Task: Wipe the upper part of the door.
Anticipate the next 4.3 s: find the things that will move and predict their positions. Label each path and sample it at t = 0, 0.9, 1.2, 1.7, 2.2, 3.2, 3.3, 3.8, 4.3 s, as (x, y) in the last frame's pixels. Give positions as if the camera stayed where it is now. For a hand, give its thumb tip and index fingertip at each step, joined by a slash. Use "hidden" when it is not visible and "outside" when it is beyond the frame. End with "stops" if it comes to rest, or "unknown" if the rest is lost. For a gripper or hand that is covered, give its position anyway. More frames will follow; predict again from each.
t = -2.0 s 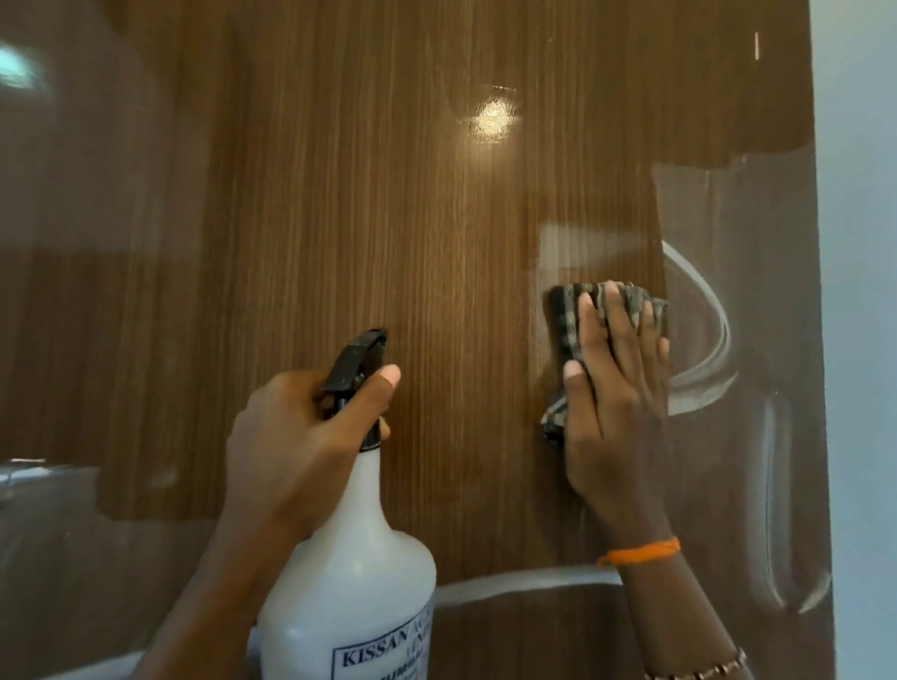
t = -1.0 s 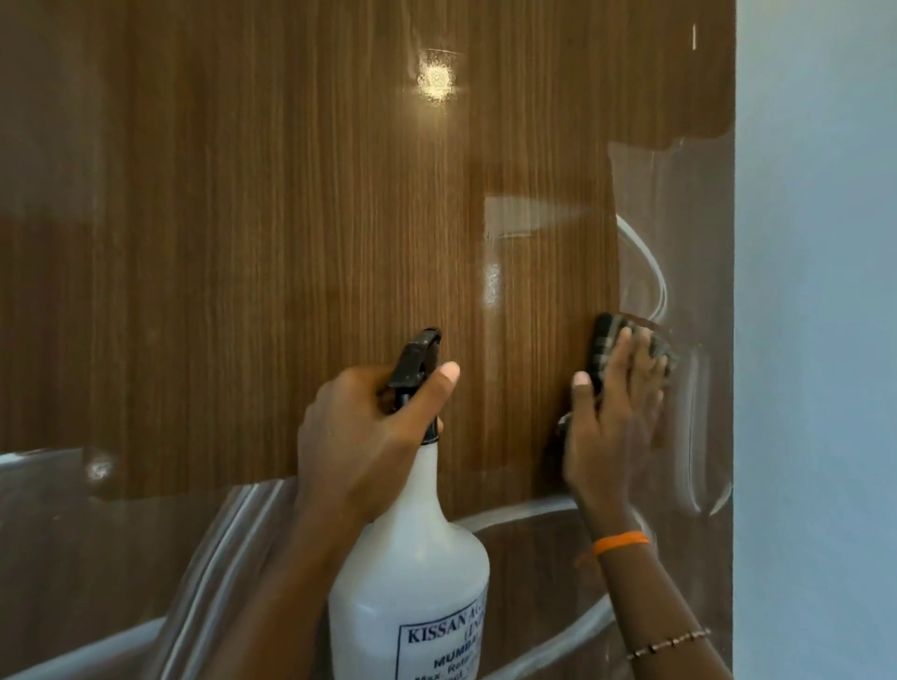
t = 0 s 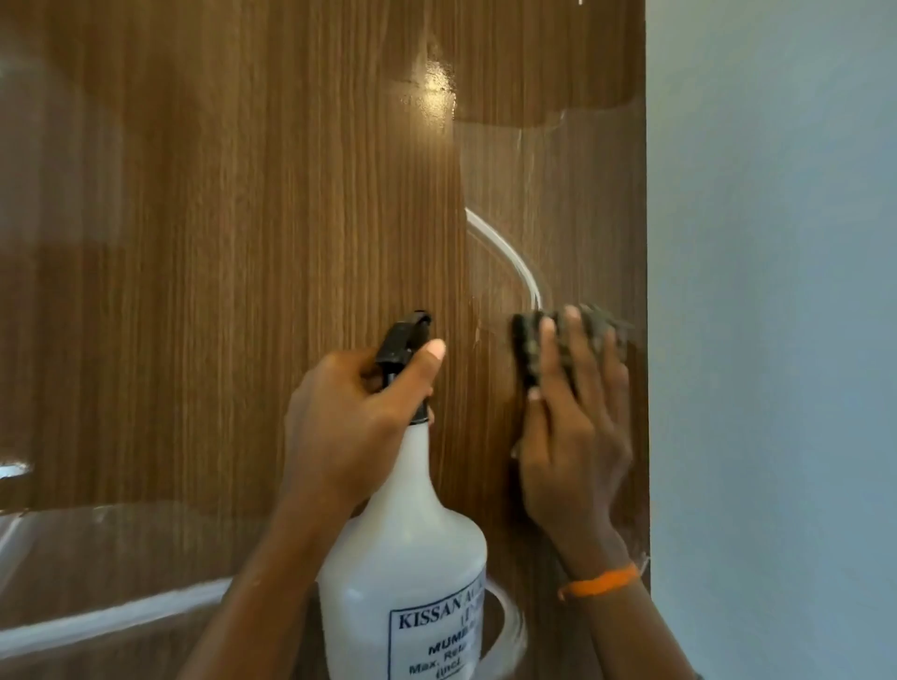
white spray bottle with black trigger: (405, 530) (371, 510) (362, 488) (378, 483) (383, 487) (369, 478) (371, 479) (356, 569) (372, 674)
dark checked cleaning cloth: (563, 353) (438, 259) (626, 228) (443, 154) (623, 151) (538, 135) (595, 153) (588, 546) (596, 386)
left hand: (439, 344)/(429, 399) (384, 328)/(408, 366) (405, 305)/(416, 351) (411, 313)/(412, 360) (424, 309)/(412, 361) (428, 298)/(417, 351) (428, 296)/(417, 350) (405, 365)/(413, 411) (422, 459)/(429, 497)
right hand: (543, 384)/(557, 318) (428, 299)/(413, 234) (611, 253)/(626, 188) (443, 193)/(420, 128) (607, 174)/(618, 107) (536, 168)/(523, 96) (590, 178)/(590, 110) (573, 582)/(572, 513) (581, 421)/(592, 356)

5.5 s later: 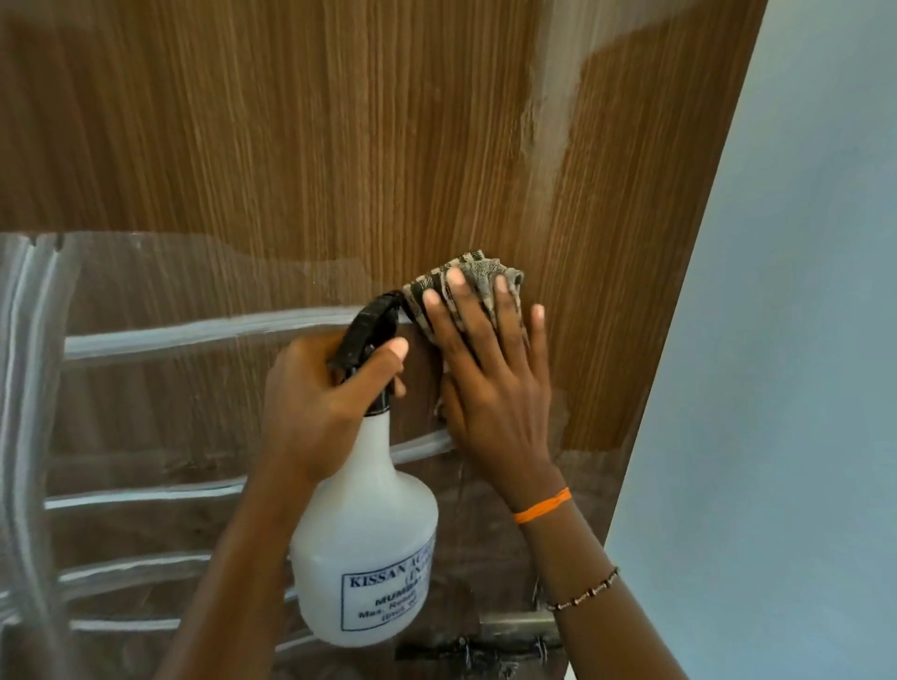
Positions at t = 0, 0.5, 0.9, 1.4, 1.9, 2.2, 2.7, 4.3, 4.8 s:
white spray bottle with black trigger: (366, 498) (359, 523) (308, 558) (280, 528) (137, 524) (136, 530) (107, 538) outside outside
dark checked cleaning cloth: (465, 301) (593, 363) (395, 352) (475, 396) (331, 349) (292, 447) (259, 345) hidden (35, 164)
left hand: (392, 335)/(400, 372) (379, 360)/(389, 391) (309, 386)/(321, 408) (294, 377)/(311, 407) (176, 383)/(204, 407) (175, 390)/(201, 412) (131, 392)/(166, 410) outside/(22, 411) outside
right hand: (451, 348)/(441, 285) (556, 384)/(605, 343) (388, 400)/(369, 343) (434, 421)/(483, 379) (329, 396)/(304, 337) (309, 467)/(253, 443) (275, 390)/(225, 336) unknown

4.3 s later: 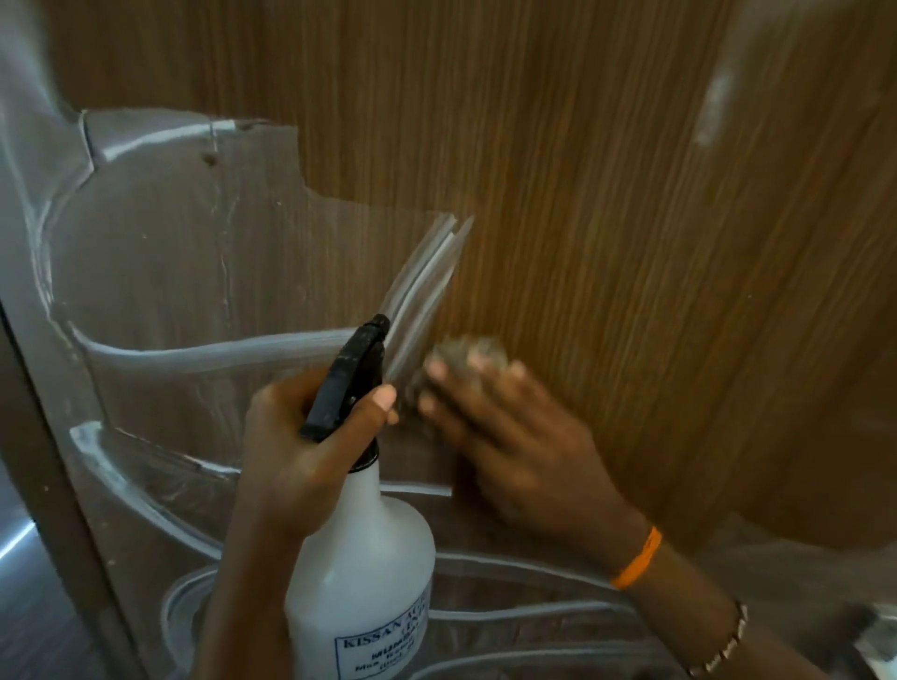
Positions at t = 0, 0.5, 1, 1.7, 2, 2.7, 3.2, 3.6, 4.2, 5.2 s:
white spray bottle with black trigger: (360, 530) (313, 519) (280, 512) (235, 583) (193, 565) (119, 524) (84, 516) (64, 506) (43, 499) outside
dark checked cleaning cloth: hidden (493, 140) (399, 432) (345, 489) (306, 236) (276, 393) (235, 296) (194, 227) (200, 376) (125, 244)
left hand: (388, 390)/(388, 401) (346, 370)/(361, 396) (326, 356)/(324, 393) (262, 418)/(264, 444) (222, 406)/(231, 435) (154, 380)/(188, 399) (119, 369)/(161, 393) (106, 358)/(152, 366) (64, 362)/(126, 374) outside/(22, 389)

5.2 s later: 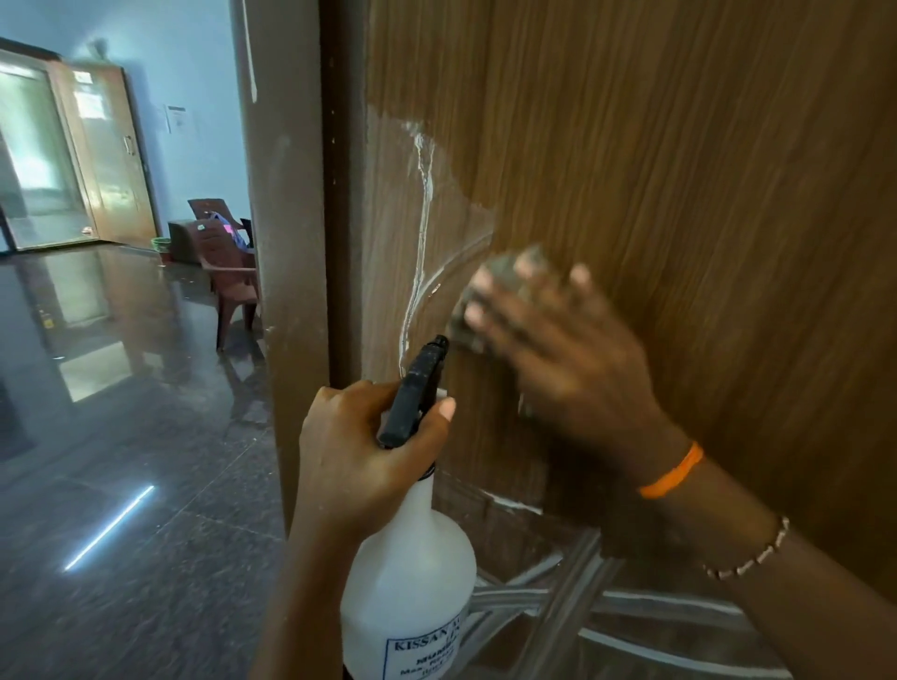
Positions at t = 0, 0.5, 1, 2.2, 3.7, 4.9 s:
white spray bottle with black trigger: (409, 540) (370, 541) (359, 521) (301, 618) outside outside
dark checked cleaning cloth: (505, 301) (428, 398) (386, 60) (373, 476) (778, 540) (876, 565)
left hand: (439, 397)/(430, 432) (405, 408)/(401, 431) (384, 414)/(376, 426) (330, 488)/(319, 517) (611, 568)/(576, 588) (737, 610)/(703, 631)
right hand: (521, 331)/(483, 286) (435, 440)/(401, 413) (412, 110)/(365, 45) (373, 518)/(346, 482) (751, 559)/(788, 511) (841, 583)/(896, 540)

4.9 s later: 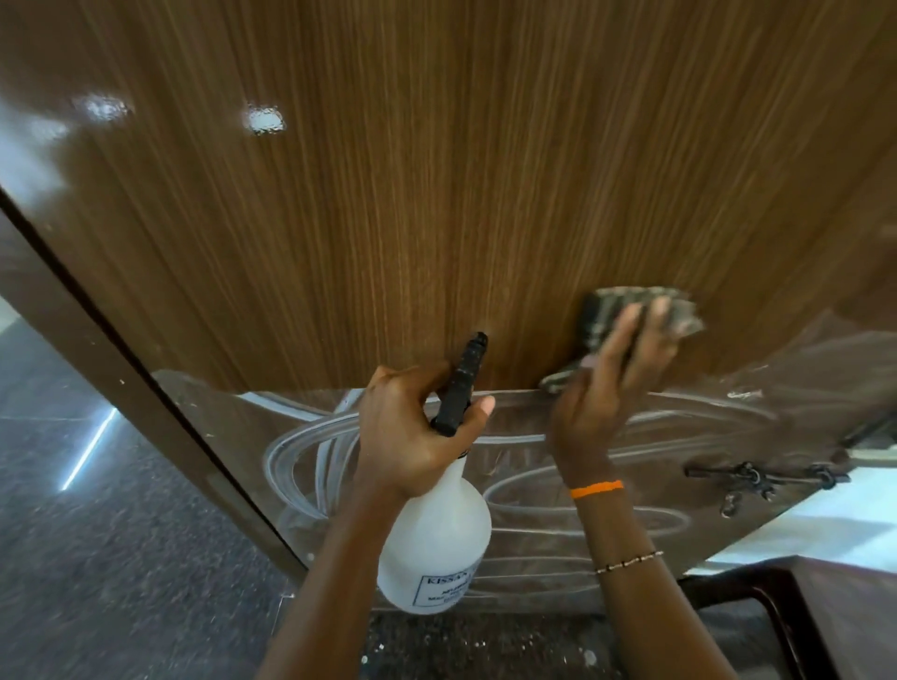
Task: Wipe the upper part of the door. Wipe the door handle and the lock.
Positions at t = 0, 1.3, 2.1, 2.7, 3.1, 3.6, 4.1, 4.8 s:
white spray bottle with black trigger: (437, 505) (465, 511) (620, 495) (704, 475) (723, 476) (756, 489) outside outside
dark checked cleaning cloth: (631, 325) (605, 347) (756, 324) (820, 307) outside outside outside outside
left hand: (486, 390)/(461, 415) (493, 396)/(482, 416) (656, 394)/(630, 404) (780, 374)/(725, 378) (820, 381)/(755, 391) (854, 395)/(792, 404) outside outside
right hand: (603, 349)/(649, 298) (583, 371)/(594, 333) (710, 352)/(761, 307) (758, 343)/(812, 288) outside (892, 315)/outside outside outside

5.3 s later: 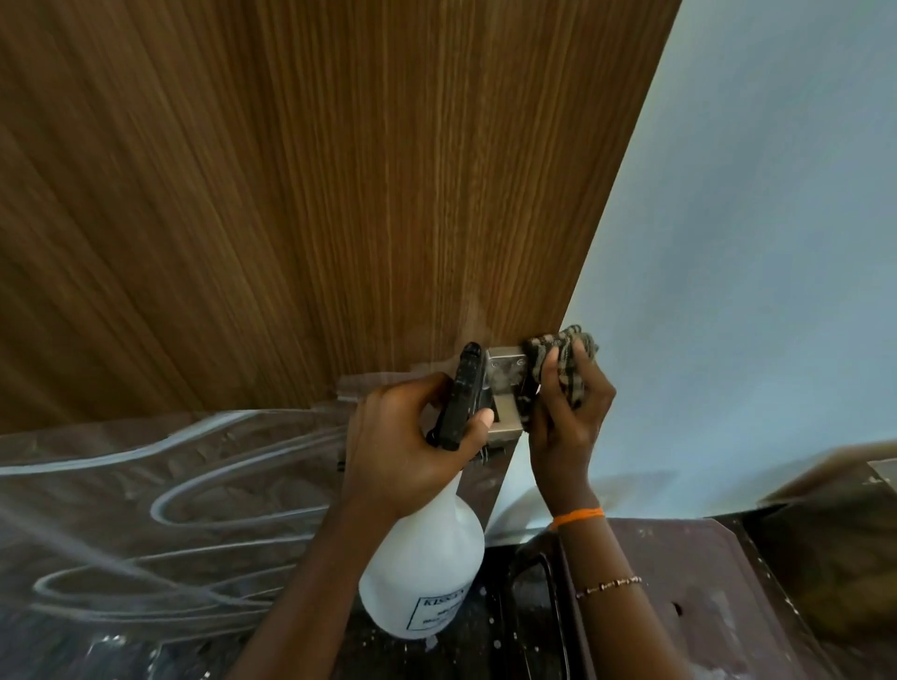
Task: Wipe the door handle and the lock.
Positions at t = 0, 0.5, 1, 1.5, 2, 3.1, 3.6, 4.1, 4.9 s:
white spray bottle with black trigger: (429, 522) (436, 519) (432, 548) (398, 582) (340, 596) (275, 599) (295, 596) (268, 572) (253, 580)
dark checked cleaning cloth: (559, 365) (570, 337) (539, 436) (513, 463) (471, 467) (443, 453) (421, 466) (390, 384) (448, 356)
left hand: (488, 406)/(466, 418) (496, 409)/(474, 421) (489, 434)/(466, 447) (455, 465)/(432, 474) (406, 480)/(382, 501) (353, 499)/(339, 502) (364, 497)/(351, 501) (333, 475)/(323, 479) (319, 489)/(309, 492)
right hand: (545, 376)/(550, 346) (544, 344)/(558, 315) (514, 459)/(519, 415) (505, 462)/(511, 426) (465, 484)/(469, 440) (441, 476)/(457, 440) (428, 484)/(417, 447) (363, 402)/(377, 365) (415, 374)/(468, 349)

